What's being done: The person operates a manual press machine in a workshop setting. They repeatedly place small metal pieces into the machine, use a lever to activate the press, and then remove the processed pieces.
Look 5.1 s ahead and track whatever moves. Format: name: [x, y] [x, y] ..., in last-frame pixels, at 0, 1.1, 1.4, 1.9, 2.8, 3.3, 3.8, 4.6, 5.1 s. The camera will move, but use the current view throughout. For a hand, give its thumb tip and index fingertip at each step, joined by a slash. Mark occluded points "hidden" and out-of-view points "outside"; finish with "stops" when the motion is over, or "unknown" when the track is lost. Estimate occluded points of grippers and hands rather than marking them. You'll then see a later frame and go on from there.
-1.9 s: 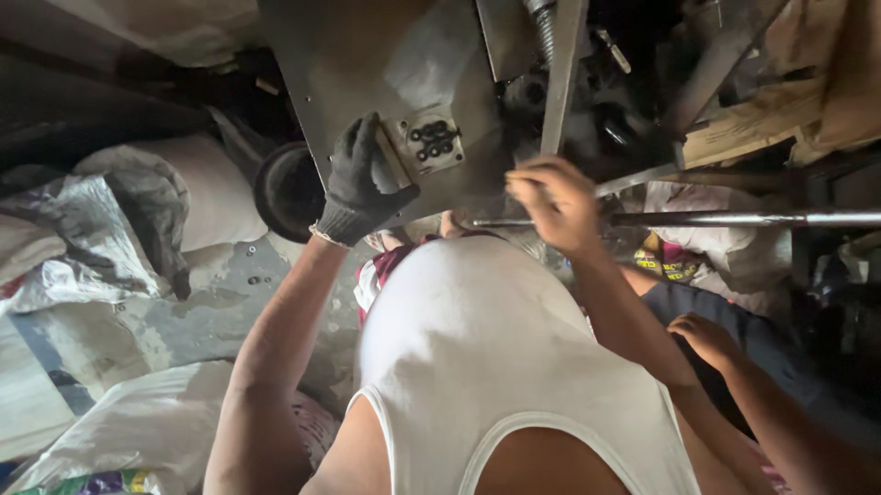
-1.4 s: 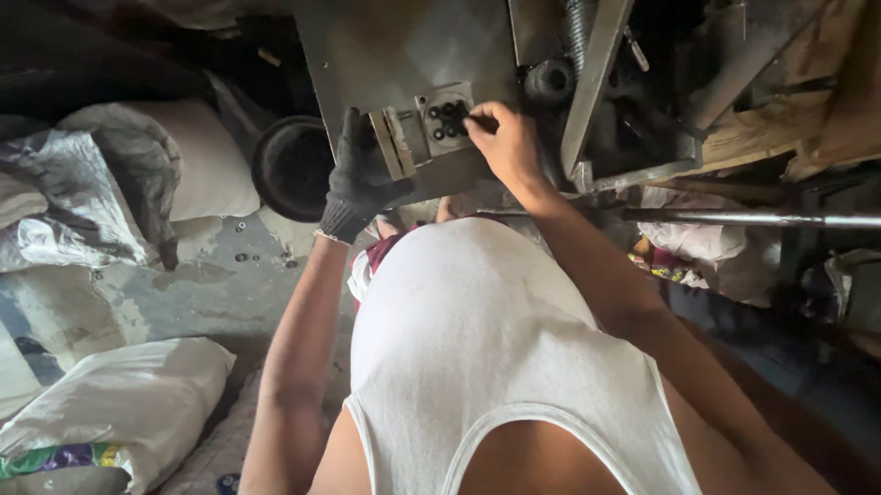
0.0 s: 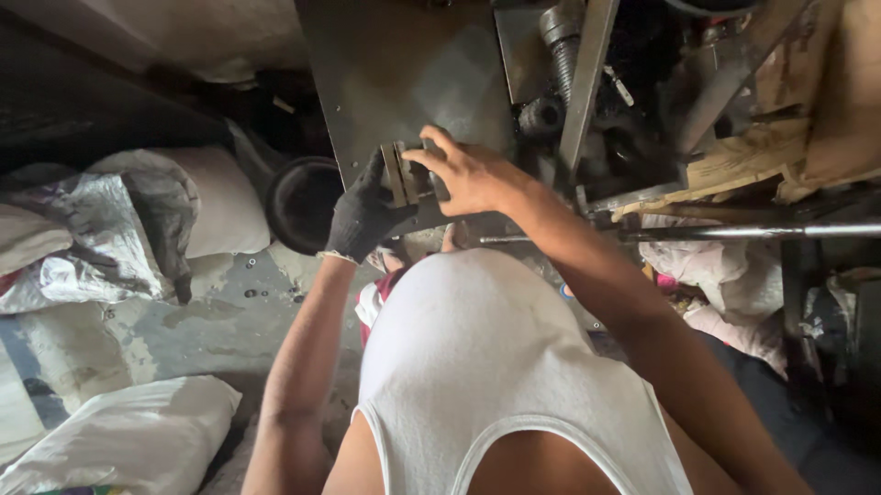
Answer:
metal mold block: [410, 173] [501, 62] [527, 25] [536, 6] hidden hidden hidden hidden outside
long steel screw handle bar: [661, 235] [661, 235] [661, 235] [661, 235] [711, 228] [545, 255] [651, 218] [637, 234] [628, 222]
left hand: [413, 211]/[376, 145] [512, 91]/[479, 61] [525, 58]/[498, 16] [523, 32]/[510, 6] [472, 127]/[472, 103] [407, 210]/[400, 189] [442, 228]/[450, 211] [488, 272]/[471, 269] [461, 286]/[447, 267]
right hand: [452, 203]/[412, 151] [622, 165]/[628, 153] [625, 168]/[632, 162] [618, 163]/[625, 166] [704, 218]/[710, 202] [615, 234]/[642, 214] [654, 233]/[640, 232] [815, 188]/[811, 184] [784, 175]/[761, 176]

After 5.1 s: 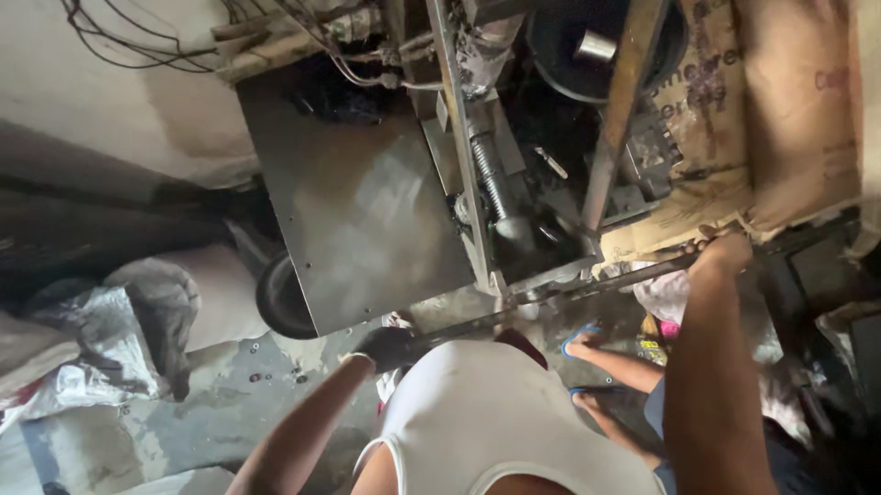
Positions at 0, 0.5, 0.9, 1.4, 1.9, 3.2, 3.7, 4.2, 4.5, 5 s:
long steel screw handle bar: [564, 292] [552, 305] [590, 313] stops
black valve control lever: hidden [686, 180] [686, 180] [636, 129] [632, 124] [641, 122] [643, 124] [647, 121] [653, 115] [661, 109]
left hand: [414, 367]/[403, 348] [491, 212]/[450, 178] [468, 191]/[453, 183] [461, 190]/[447, 188] [470, 193]/[461, 195] [475, 194]/[465, 197] [471, 193]/[459, 194] [474, 192]/[463, 190] [473, 194]/[466, 196] [482, 192]/[471, 182]
right hand: [716, 230]/[698, 231] [720, 229]/[694, 228] [706, 189]/[700, 176] [631, 141]/[627, 128] [627, 123]/[624, 117] [635, 123]/[632, 116] [639, 123]/[635, 114] [647, 118]/[641, 113] [652, 110]/[642, 108] [664, 113]/[650, 109]

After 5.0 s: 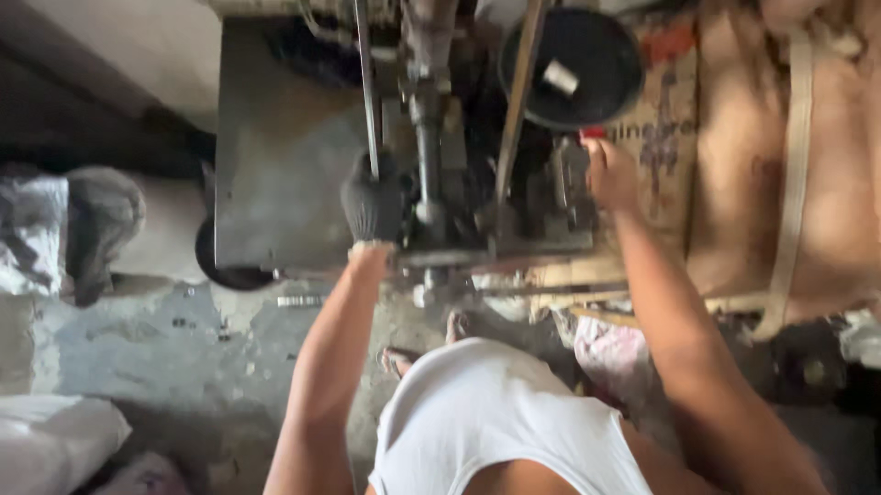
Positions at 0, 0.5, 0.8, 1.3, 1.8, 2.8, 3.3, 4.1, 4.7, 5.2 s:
small steel cup: [560, 77] [560, 77] [560, 77] [560, 77] [560, 77] [560, 77] [560, 77] [573, 64] [610, 41] [610, 41]
black valve control lever: [596, 151] [608, 209] stops
left hand: [391, 160]/[387, 152] [404, 159]/[396, 152] [400, 157]/[391, 151] [399, 168]/[389, 156] [397, 160]/[388, 153] [390, 173]/[381, 159] [387, 173]/[379, 158] [395, 172]/[387, 162] [397, 177]/[387, 168] [393, 180]/[385, 171]
right hand: [594, 152]/[586, 148] [596, 216]/[598, 200] [597, 218]/[604, 195] [603, 220]/[589, 209] [603, 214]/[585, 209] outside unknown

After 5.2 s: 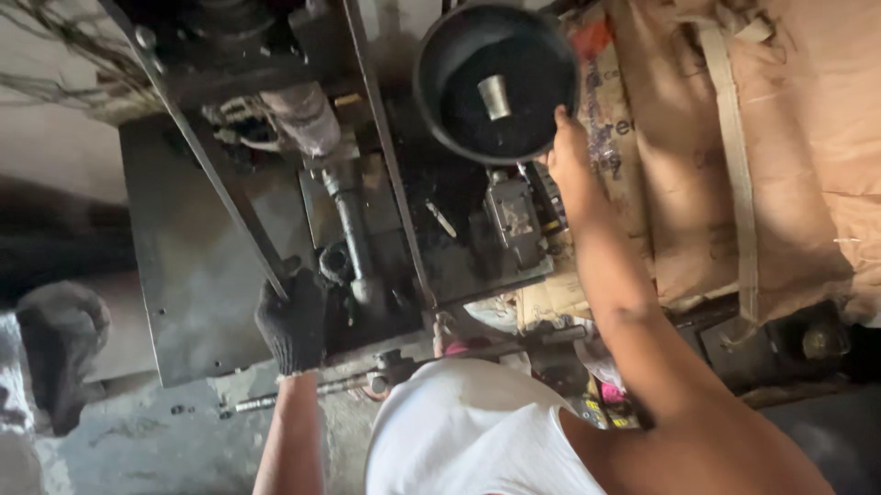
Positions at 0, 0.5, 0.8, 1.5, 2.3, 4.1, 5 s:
small steel cup: [494, 98] [494, 98] [478, 120] [446, 98] [483, 101] hidden [508, 115]
black granule bowl: [497, 84] [484, 96] [491, 104] stops
black valve control lever: [555, 227] [555, 227] [555, 227] [555, 227] [555, 227] [555, 227] [537, 199]
left hand: [303, 271]/[295, 260] [307, 274]/[300, 263] [312, 275]/[301, 263] [313, 273]/[303, 262] [303, 268]/[297, 259] [312, 272]/[310, 257] [326, 278]/[325, 269]
right hand: [565, 106]/[557, 109] [530, 127]/[536, 130] [492, 100]/[495, 78] [466, 87]/[465, 97] [494, 110]/[504, 99] outside [523, 197]/[527, 190]

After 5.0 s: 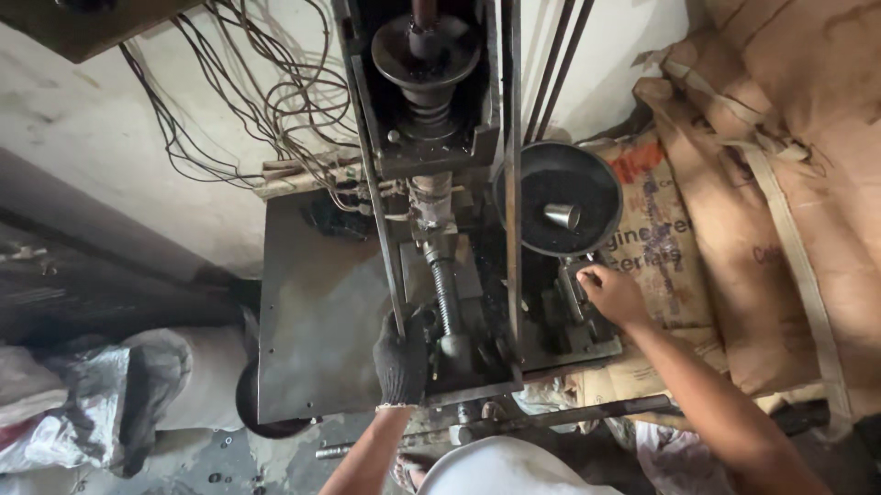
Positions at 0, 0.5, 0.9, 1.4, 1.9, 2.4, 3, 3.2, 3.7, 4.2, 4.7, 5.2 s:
long steel screw handle bar: [489, 429] [489, 429] [489, 429] [489, 429] [489, 429] [512, 421] [515, 417] [515, 413] [540, 407] [519, 412] [571, 396] [540, 406]
black valve control lever: [591, 279] [600, 264] [609, 266] [610, 260] [636, 318] [652, 296] hidden hidden hidden hidden hidden hidden
left hand: [417, 313]/[414, 308] [425, 306]/[417, 298] [427, 307]/[417, 300] [428, 300]/[422, 291] [432, 348]/[414, 318] [414, 431]/[419, 419] [409, 430]/[417, 417] [401, 428]/[407, 414] [394, 433]/[384, 432] [420, 420]/[422, 405] [328, 370]/[335, 360] [328, 376]/[338, 365]
right hand: [580, 272]/[582, 269] [591, 259]/[597, 260] [602, 258]/[608, 260] [601, 253]/[616, 253] [629, 315]/[632, 296] [498, 215]/[496, 207] [593, 166]/[597, 150] [681, 202]/[681, 192] [756, 359]/[712, 363] [595, 428]/[548, 421] [399, 410]/[402, 403] [623, 368]/[604, 365]

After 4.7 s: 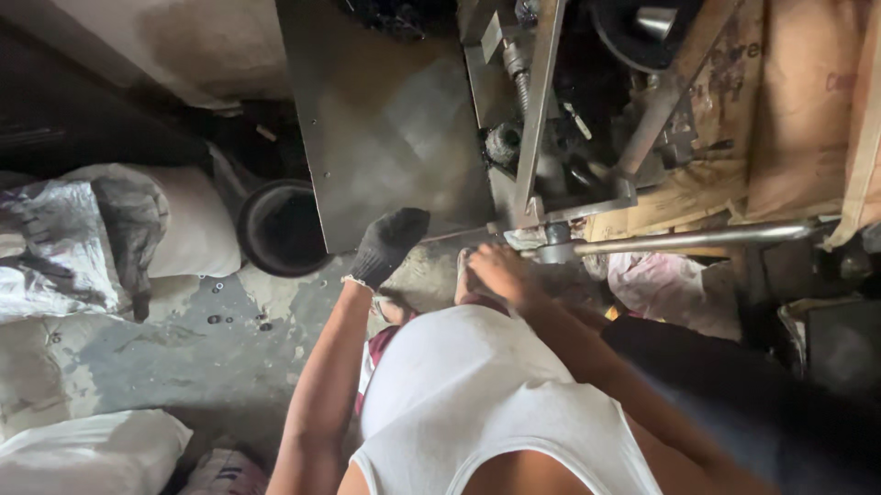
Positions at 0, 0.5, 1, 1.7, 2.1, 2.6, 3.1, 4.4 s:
metal mold block: [500, 36] [500, 36] [500, 36] [487, 60] [436, 120] [402, 185] [437, 194] [390, 198]
long steel screw handle bar: [633, 243] [602, 252] [623, 277] stops
left hand: [420, 229]/[424, 217] [420, 235]/[429, 223] [498, 153]/[487, 135] [522, 53]/[490, 19] [444, 134]/[420, 93] [431, 195]/[380, 142] [456, 210]/[439, 131] [373, 236]/[352, 158]
right hand: [469, 263]/[470, 256] [731, 220]/[708, 217] [749, 135]/[738, 137] [576, 43]/[570, 47] [583, 192]/[579, 181] [565, 186]/[572, 186] [570, 185]/[575, 184] [381, 197]/[383, 192]

